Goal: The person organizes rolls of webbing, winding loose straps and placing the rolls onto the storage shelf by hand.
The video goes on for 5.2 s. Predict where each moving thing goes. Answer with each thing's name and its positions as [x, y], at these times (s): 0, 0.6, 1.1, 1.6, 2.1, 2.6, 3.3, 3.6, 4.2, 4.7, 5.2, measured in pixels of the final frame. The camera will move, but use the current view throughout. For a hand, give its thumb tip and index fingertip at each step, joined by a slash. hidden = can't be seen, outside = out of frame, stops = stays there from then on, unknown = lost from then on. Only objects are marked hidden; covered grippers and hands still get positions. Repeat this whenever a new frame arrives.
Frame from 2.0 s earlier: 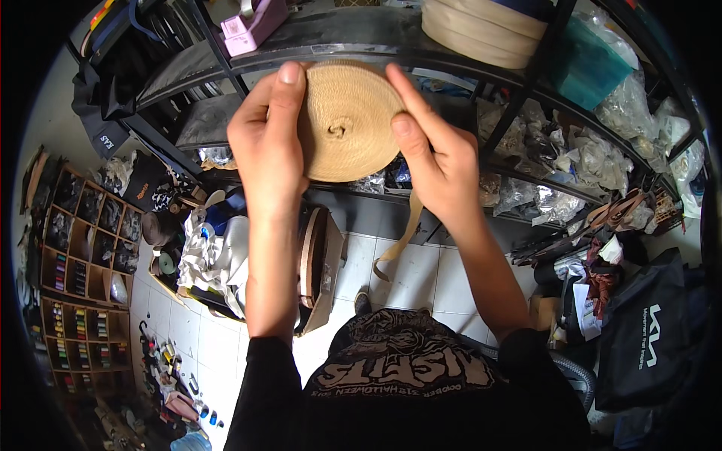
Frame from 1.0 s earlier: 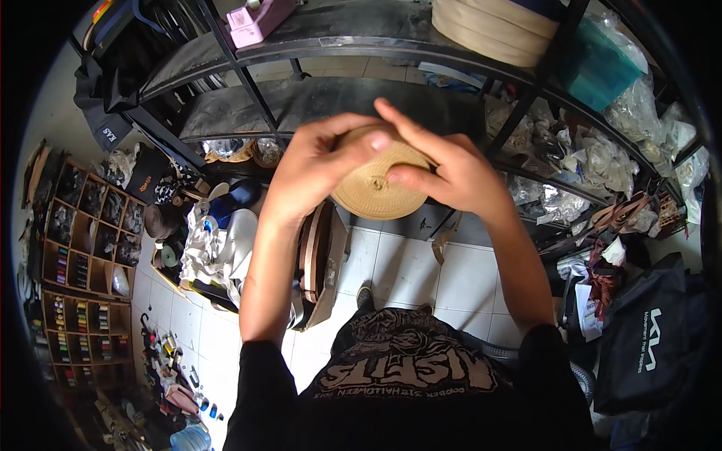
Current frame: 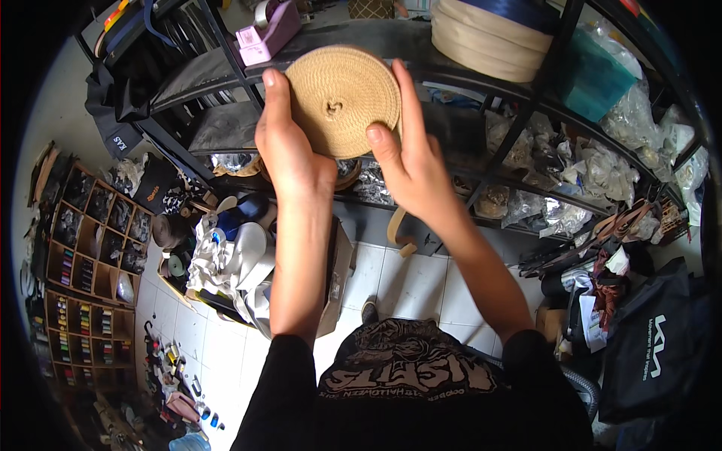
tan webbing roll: [340, 103] [401, 78] [390, 93] [391, 120] [381, 178] [380, 138] [353, 110] [360, 112] [357, 119] [352, 110] [384, 180]
left hand: [278, 77]/[316, 71] [387, 133]/[372, 103] [337, 118]/[345, 105] [340, 129]/[348, 115] [401, 144]/[396, 140] [342, 90]/[363, 94] [290, 77]/[320, 75] [286, 89]/[318, 84] [309, 77]/[330, 78] [290, 95]/[319, 86] [396, 147]/[395, 140]
right hand: [376, 122]/[404, 61] [431, 88]/[450, 59] [416, 99]/[441, 66] [412, 125]/[429, 77] [392, 175]/[384, 109] [402, 114]/[404, 83] [372, 107]/[386, 54] [372, 121]/[400, 62] [375, 112]/[393, 64] [383, 121]/[410, 79] [405, 171]/[392, 118]

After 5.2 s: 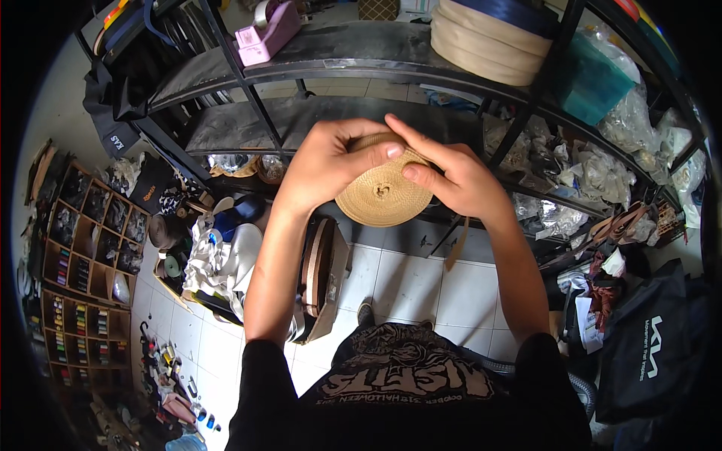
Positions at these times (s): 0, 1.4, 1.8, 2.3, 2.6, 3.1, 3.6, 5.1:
tan webbing roll: [382, 183] [385, 155] [393, 168] [403, 129] [416, 114] [478, 102] [594, 100] hidden
left hand: [394, 150]/[394, 143] [378, 103]/[385, 113] [405, 125]/[404, 129] [373, 85]/[382, 89] [365, 79]/[390, 82] [430, 69]/[453, 75] [559, 75]/[547, 53] unknown
right hand: [404, 173]/[391, 121] [405, 145]/[405, 97] [409, 157]/[404, 96] [424, 111]/[426, 79] [441, 119]/[458, 76] [479, 155]/[539, 106] [562, 147]/[643, 113] unknown

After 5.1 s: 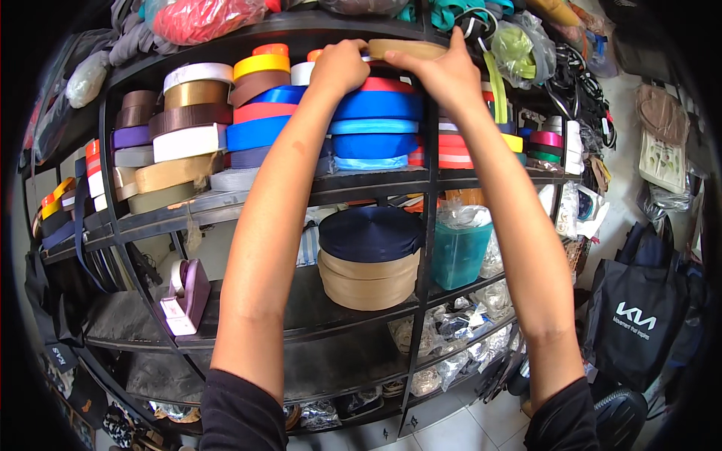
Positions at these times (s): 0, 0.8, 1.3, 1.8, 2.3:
tan webbing roll: [404, 50] [398, 40] [389, 40] [388, 42] [380, 41]
left hand: [363, 61]/[371, 47] [362, 57]/[363, 39] [357, 59]/[355, 43] [358, 67]/[356, 71] [366, 55]/[338, 42]
right hand: [392, 60]/[465, 34] [378, 48]/[437, 41] [366, 46]/[448, 35] [366, 44]/[441, 27] [360, 40]/[420, 34]

